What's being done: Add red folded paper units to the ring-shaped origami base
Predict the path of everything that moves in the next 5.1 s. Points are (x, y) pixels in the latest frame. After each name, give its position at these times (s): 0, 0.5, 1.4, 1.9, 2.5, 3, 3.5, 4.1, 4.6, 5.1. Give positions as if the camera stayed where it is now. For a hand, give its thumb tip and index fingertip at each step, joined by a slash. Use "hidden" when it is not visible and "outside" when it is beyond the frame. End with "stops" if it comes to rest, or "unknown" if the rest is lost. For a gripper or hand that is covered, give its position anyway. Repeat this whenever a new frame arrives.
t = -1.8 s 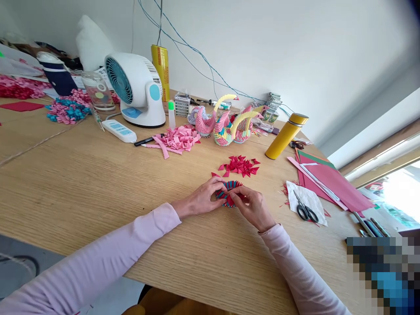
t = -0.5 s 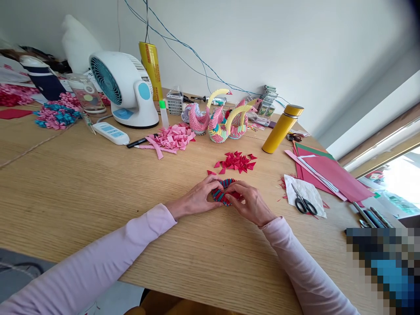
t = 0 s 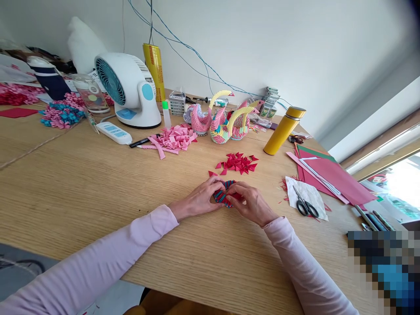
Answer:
left hand: (223, 204)/(226, 194) (223, 203)/(226, 195) (223, 203)/(226, 194) (223, 203)/(226, 194) (227, 202)/(229, 193) (227, 200)/(229, 195) (227, 201)/(229, 196) (228, 204)/(228, 188) (232, 204)/(233, 181) (234, 194)/(239, 191)
right hand: (229, 198)/(227, 199) (229, 199)/(227, 199) (228, 198)/(227, 196) (228, 199)/(227, 198) (234, 199)/(229, 196) (234, 198)/(229, 196) (233, 199)/(229, 195) (233, 201)/(230, 187) (232, 200)/(241, 172) (254, 175)/(254, 164)

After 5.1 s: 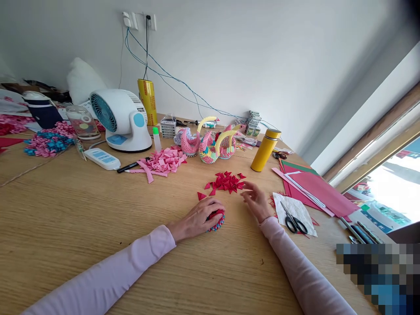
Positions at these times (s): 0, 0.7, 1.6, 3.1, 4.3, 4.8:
right hand: (242, 194)/(242, 183) (238, 206)/(235, 209) (231, 209)/(231, 209) (233, 205)/(235, 206) (233, 212)/(234, 210) (232, 211)/(233, 211)

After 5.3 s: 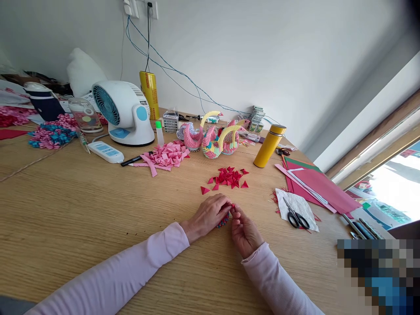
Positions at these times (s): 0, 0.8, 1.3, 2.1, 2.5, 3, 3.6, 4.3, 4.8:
red and blue origami ring: (222, 218) (216, 210) stops
red folded paper unit: (233, 207) (218, 208) (213, 210) (215, 209) (212, 210) (211, 211) (211, 216) hidden hidden
left hand: (230, 208)/(230, 207) (221, 227)/(220, 199) (216, 223)/(217, 210) (211, 221)/(213, 217) (212, 221)/(212, 217) (210, 221)/(211, 215) (211, 221)/(212, 214) (211, 223)/(212, 214) (214, 225)/(213, 215)
right hand: (235, 203)/(237, 205) (218, 212)/(215, 208) (216, 215)/(213, 210) (217, 213)/(214, 209) (216, 215)/(211, 212) (216, 215)/(212, 212) (215, 217)/(211, 216) stops

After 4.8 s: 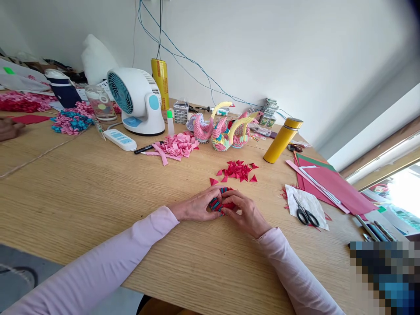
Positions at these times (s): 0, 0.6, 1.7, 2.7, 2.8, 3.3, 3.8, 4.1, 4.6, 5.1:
red and blue origami ring: (222, 199) (224, 200) (228, 206) stops
red folded paper unit: (253, 179) (253, 179) (245, 193) (241, 196) (241, 197) (239, 198) (242, 196) stops
left hand: (222, 214)/(221, 205) (225, 214)/(225, 186) (239, 197)/(239, 197) (238, 199)/(240, 193) (239, 198)/(239, 196) (236, 198)/(236, 201) (237, 199)/(238, 200) (238, 199)/(240, 199) stops
right hand: (223, 209)/(221, 208) (232, 207)/(235, 190) (249, 193)/(246, 191) (246, 195)/(243, 193) (245, 196)/(242, 193) (243, 196)/(243, 195) (243, 195)/(246, 194) (242, 199)/(246, 195) stops

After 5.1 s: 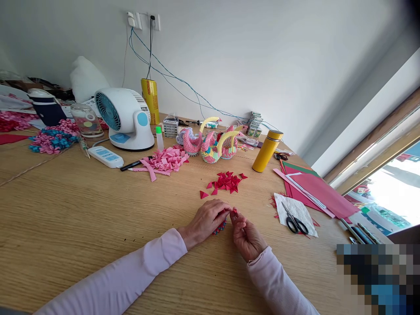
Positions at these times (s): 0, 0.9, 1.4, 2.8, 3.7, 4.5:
red and blue origami ring: (220, 223) (220, 223) (220, 223) (218, 217) (211, 218) (211, 218)
red folded paper unit: (234, 211) (233, 213) (231, 214) (235, 207) (214, 214) (216, 218)
left hand: (229, 212)/(232, 211) (229, 213)/(229, 212) (228, 212)/(228, 213) (231, 222)/(227, 199) (215, 233)/(219, 215) (212, 229)/(214, 223)
right hand: (234, 213)/(238, 209) (236, 214)/(237, 211) (234, 213)/(236, 211) (236, 205)/(237, 206) (215, 218)/(214, 216) (217, 221)/(214, 217)

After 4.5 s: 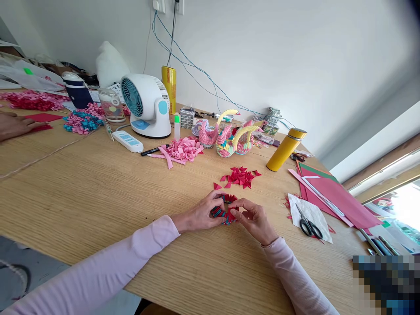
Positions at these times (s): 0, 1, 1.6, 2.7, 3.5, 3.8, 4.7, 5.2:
right hand: (231, 213)/(228, 208) (231, 213)/(227, 210) (231, 212)/(227, 210) (229, 213)/(225, 212) (228, 216)/(225, 216) (228, 217)/(225, 217) (227, 217)/(226, 218) (228, 214)/(227, 215)

